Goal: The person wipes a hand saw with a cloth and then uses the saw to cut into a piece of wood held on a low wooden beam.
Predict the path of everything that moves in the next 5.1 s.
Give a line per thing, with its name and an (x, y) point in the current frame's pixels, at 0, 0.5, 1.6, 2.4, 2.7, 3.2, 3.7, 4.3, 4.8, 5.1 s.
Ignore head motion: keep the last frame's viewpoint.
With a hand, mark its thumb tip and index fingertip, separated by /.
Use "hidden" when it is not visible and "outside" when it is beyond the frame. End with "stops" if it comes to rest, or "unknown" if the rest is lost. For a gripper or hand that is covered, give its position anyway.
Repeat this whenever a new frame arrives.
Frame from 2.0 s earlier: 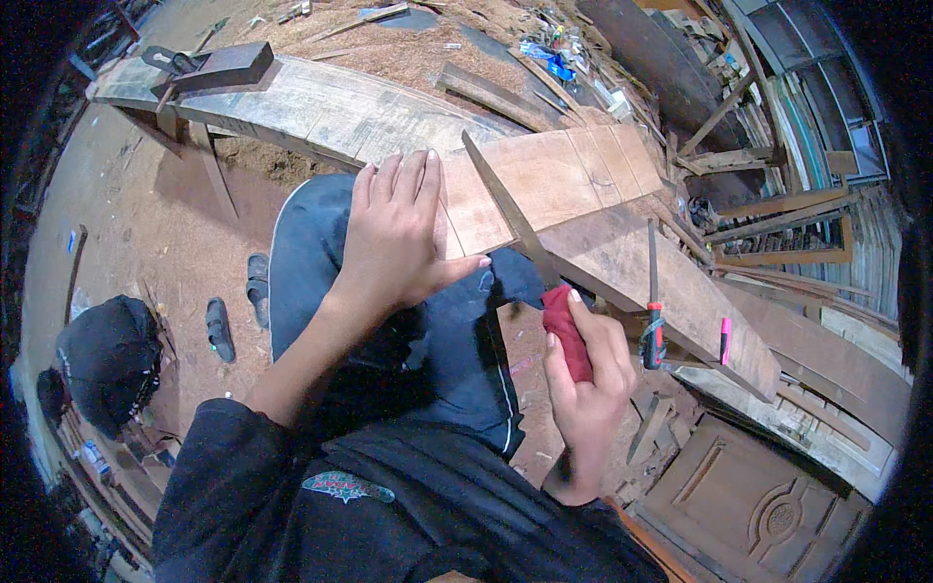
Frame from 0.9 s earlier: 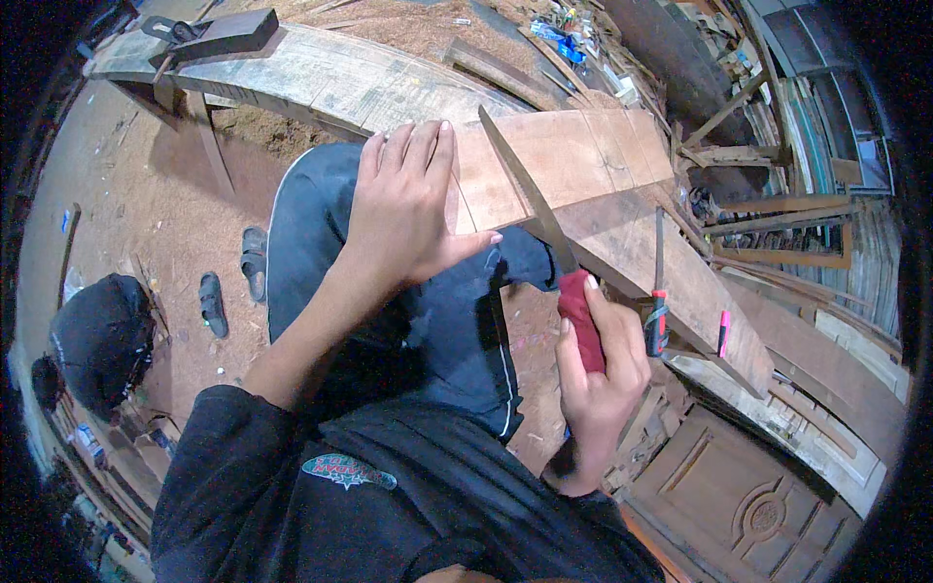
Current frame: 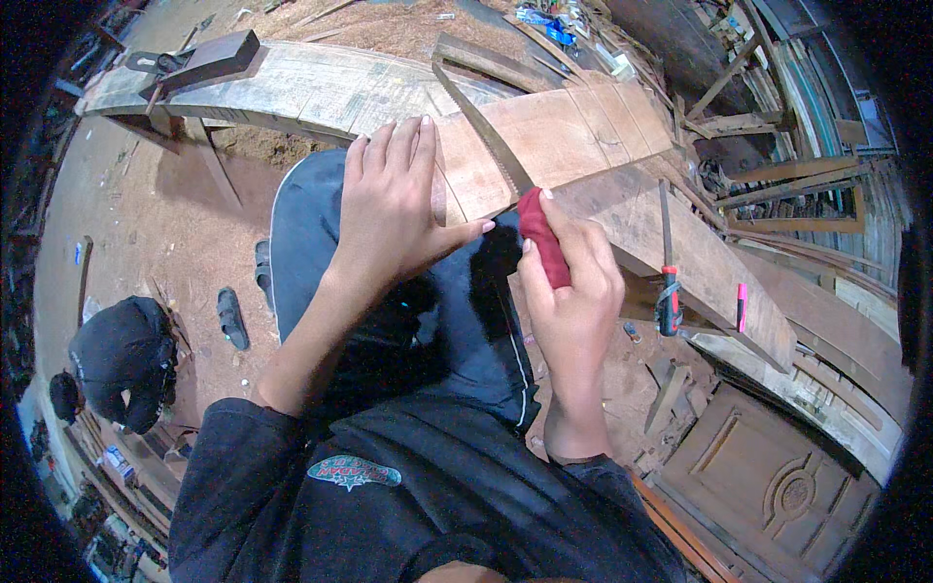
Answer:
hand saw with red cloth-wrapped handle: (509, 166) (522, 195) (519, 186) (536, 212) (506, 164) (521, 188) (525, 193) (529, 202) (518, 189) (521, 204)
right hand: (538, 249)/(549, 199) (550, 283)/(562, 230) (550, 273)/(559, 218) (565, 298)/(572, 244) (535, 247)/(538, 190) (551, 276)/(559, 224) (554, 276)/(564, 222) (554, 288)/(565, 235) (543, 274)/(550, 220) (542, 293)/(553, 238)

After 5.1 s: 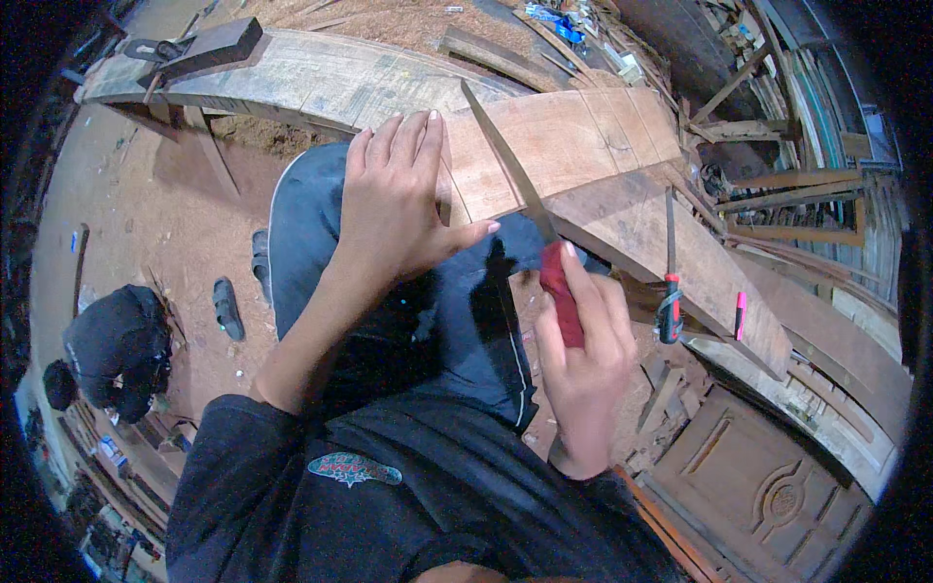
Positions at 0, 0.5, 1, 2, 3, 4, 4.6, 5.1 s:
hand saw with red cloth-wrapped handle: (535, 208) (543, 211) (512, 148) (599, 184) (533, 223) (543, 200) (547, 192) (623, 219)
wooden block with cut lines: (538, 146) (538, 145) (542, 145) (542, 145) (547, 147) (538, 151) (543, 143) (535, 111)
left hand: (487, 224)/(433, 116) (487, 224)/(434, 115) (489, 221)/(439, 114) (485, 221)/(435, 118) (481, 223)/(434, 118) (473, 218)/(424, 115) (471, 203)/(428, 98) (428, 142)/(429, 44)
right hand: (552, 300)/(567, 246) (564, 303)/(578, 249) (530, 227)/(541, 176) (597, 238)/(601, 209) (559, 321)/(592, 278) (541, 271)/(553, 239) (542, 271)/(550, 248) (591, 274)/(611, 250)

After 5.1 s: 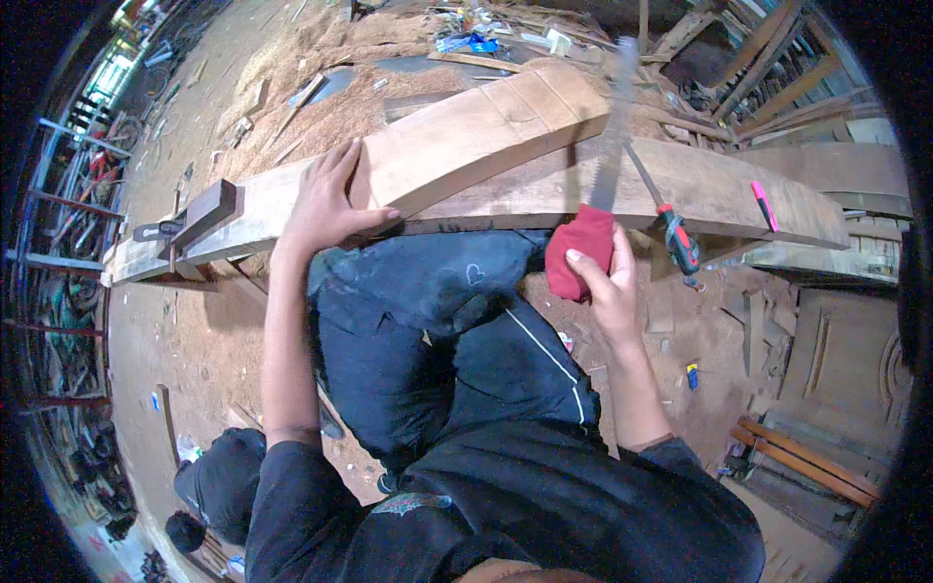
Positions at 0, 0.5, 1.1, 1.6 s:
hand saw with red cloth-wrapped handle: (604, 182) (579, 202) (557, 185) (579, 206)
wooden block with cut lines: (459, 141) (393, 156) (398, 149) (383, 156)
left hand: (391, 214)/(351, 140) (303, 237)/(288, 158) (340, 204)/(311, 133) (294, 205)/(268, 152)
right hand: (571, 250)/(583, 219) (584, 247)/(591, 219) (565, 217)/(584, 193) (772, 191)/(796, 191)

